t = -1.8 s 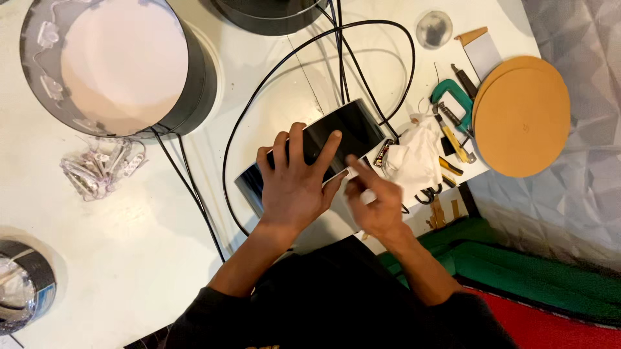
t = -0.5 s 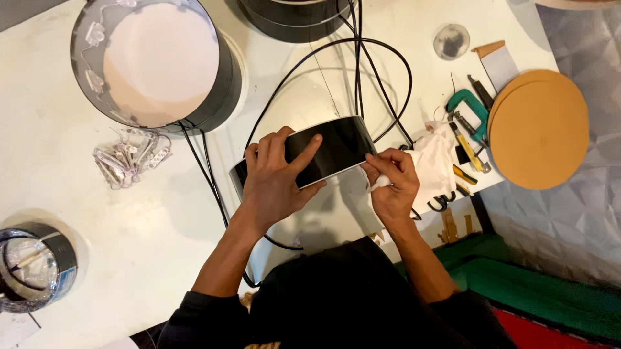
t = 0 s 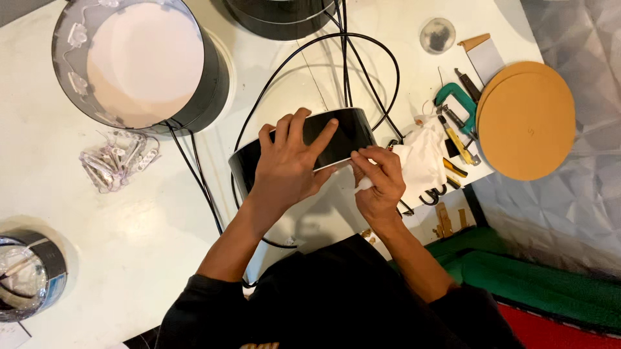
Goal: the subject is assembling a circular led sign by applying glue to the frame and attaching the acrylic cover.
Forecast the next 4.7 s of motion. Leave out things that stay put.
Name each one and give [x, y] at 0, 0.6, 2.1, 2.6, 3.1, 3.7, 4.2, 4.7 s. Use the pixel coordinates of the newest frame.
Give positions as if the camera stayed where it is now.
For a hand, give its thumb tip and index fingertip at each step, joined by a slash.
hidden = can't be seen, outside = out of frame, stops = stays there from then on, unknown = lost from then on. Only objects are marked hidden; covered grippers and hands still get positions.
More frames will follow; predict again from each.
small white glue bottle: [366, 182] [369, 179] [368, 186] [365, 188] [361, 189] [360, 186] [366, 185] [412, 162]
left hand: [332, 169]/[336, 122] [271, 194]/[265, 183] [268, 196]/[269, 191] [282, 192]/[285, 187] [327, 186]/[301, 132] [320, 179]/[314, 142] [321, 178]/[313, 144] [315, 169]/[306, 137]
right hand: [350, 158]/[352, 154] [356, 154]/[359, 150] [354, 157]/[358, 155] [351, 160]/[355, 157] [347, 163]/[351, 158] [345, 161]/[348, 156] [350, 158]/[354, 154] [400, 147]/[395, 149]

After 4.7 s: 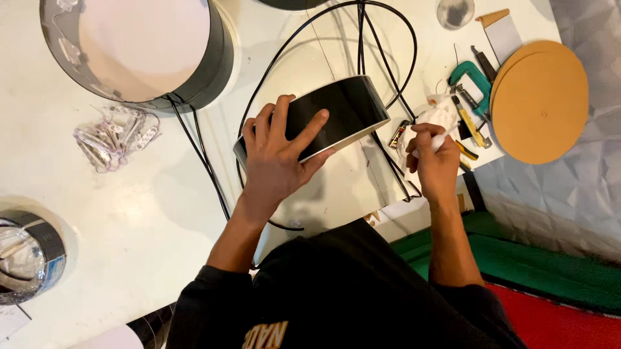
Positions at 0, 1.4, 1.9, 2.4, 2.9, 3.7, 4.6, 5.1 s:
black round LED sign frame: [312, 124] [307, 127] [308, 126] [317, 124] [320, 126] [326, 127] stops
small white glue bottle: [434, 143] [431, 117] [430, 115] [444, 115] [407, 139] stops
right hand: [422, 127]/[415, 130] [451, 103]/[431, 107] [444, 103]/[429, 106] [468, 104]/[449, 105] [379, 138]/[393, 117] [376, 138]/[384, 127] [377, 142]/[386, 130] [377, 142]/[385, 124]

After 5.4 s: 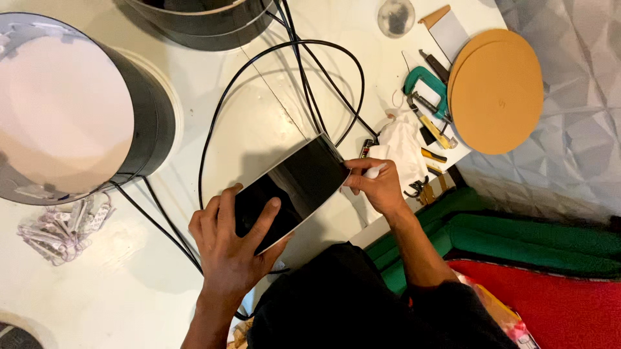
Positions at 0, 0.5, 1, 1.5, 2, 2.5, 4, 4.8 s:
black round LED sign frame: [280, 195] [285, 195] [275, 190] [272, 195] [260, 196] [260, 193] [249, 211] [251, 205]
small white glue bottle: [373, 172] [373, 173] [365, 176] [365, 181] [343, 231] [330, 238] [341, 215] [351, 198]
left hand: [291, 228]/[276, 200] [299, 227]/[283, 201] [294, 222]/[279, 198] [298, 217]/[281, 191] [294, 203]/[276, 171] [290, 204]/[275, 173] [286, 223]/[292, 219] [250, 265]/[233, 263]
right hand: [343, 179]/[346, 166] [346, 175]/[349, 161] [340, 168]/[346, 155] [336, 174]/[339, 159] [325, 226]/[311, 208] [300, 223]/[290, 212] [312, 197]/[312, 192] [321, 188]/[324, 180]

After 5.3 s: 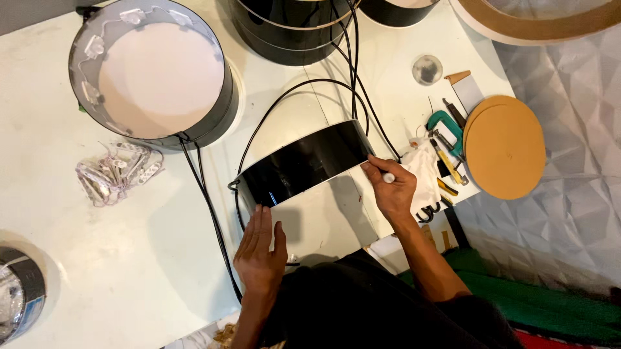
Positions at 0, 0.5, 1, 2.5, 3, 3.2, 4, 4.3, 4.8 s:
black round LED sign frame: [304, 166] [310, 159] [306, 172] [321, 174] [321, 167] [323, 164] [322, 157] [325, 154] [326, 152]
small white glue bottle: [388, 177] [397, 170] [395, 177] [408, 182] [406, 177] [406, 180] [414, 175] [404, 177] [414, 173]
left hand: [275, 221]/[267, 210] [321, 186]/[284, 139] [328, 189]/[316, 141] [347, 195]/[344, 145] [348, 188]/[342, 138] [346, 187]/[343, 138] [344, 181]/[339, 135] [348, 179]/[340, 132] [349, 175]/[341, 131]
right hand: [364, 166]/[369, 157] [374, 156]/[380, 150] [372, 170]/[378, 161] [416, 174]/[402, 173] [413, 169]/[399, 170] [409, 170]/[397, 171] [420, 169]/[405, 168] [406, 169]/[394, 170] [418, 166]/[405, 166]

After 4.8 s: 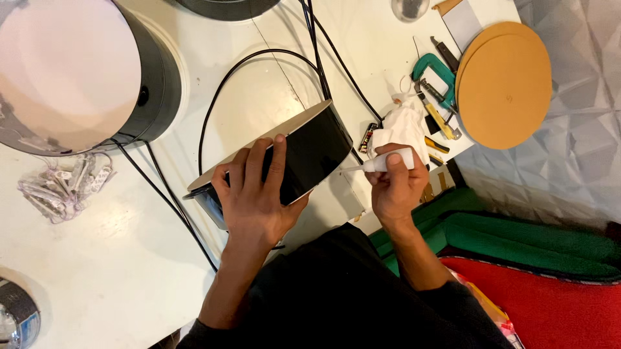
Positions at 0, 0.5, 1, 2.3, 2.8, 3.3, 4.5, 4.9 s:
black round LED sign frame: [273, 161] [272, 163] [272, 163] [268, 173] [268, 173] [268, 174] [275, 178] [284, 179]
left hand: [307, 179]/[283, 136] [305, 180]/[282, 138] [308, 182]/[282, 140] [296, 200]/[266, 159] [294, 201]/[264, 162] [289, 209]/[259, 168] [292, 211]/[263, 173] [295, 212]/[267, 176]

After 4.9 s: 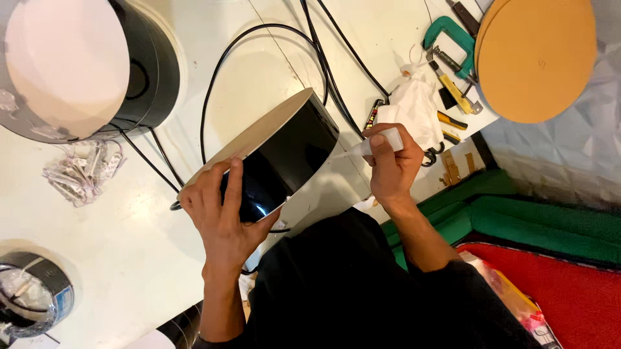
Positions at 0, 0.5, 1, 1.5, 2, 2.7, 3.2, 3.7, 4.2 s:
small white glue bottle: [378, 143] [398, 127] [388, 130] [369, 124] [365, 117] [371, 114] [369, 122] [382, 111] [373, 116]
left hand: [280, 194]/[239, 157] [273, 199]/[230, 163] [257, 209]/[211, 167] [257, 206]/[209, 163] [261, 203]/[213, 159] [262, 215]/[219, 171] [263, 217]/[221, 171] stops
right hand: [374, 137]/[367, 136] [398, 119]/[384, 120] [387, 119]/[375, 126] [368, 115]/[358, 120] [363, 107]/[353, 114] [367, 104]/[359, 112] [359, 119]/[353, 123] [373, 103]/[366, 109] [363, 109]/[356, 115]

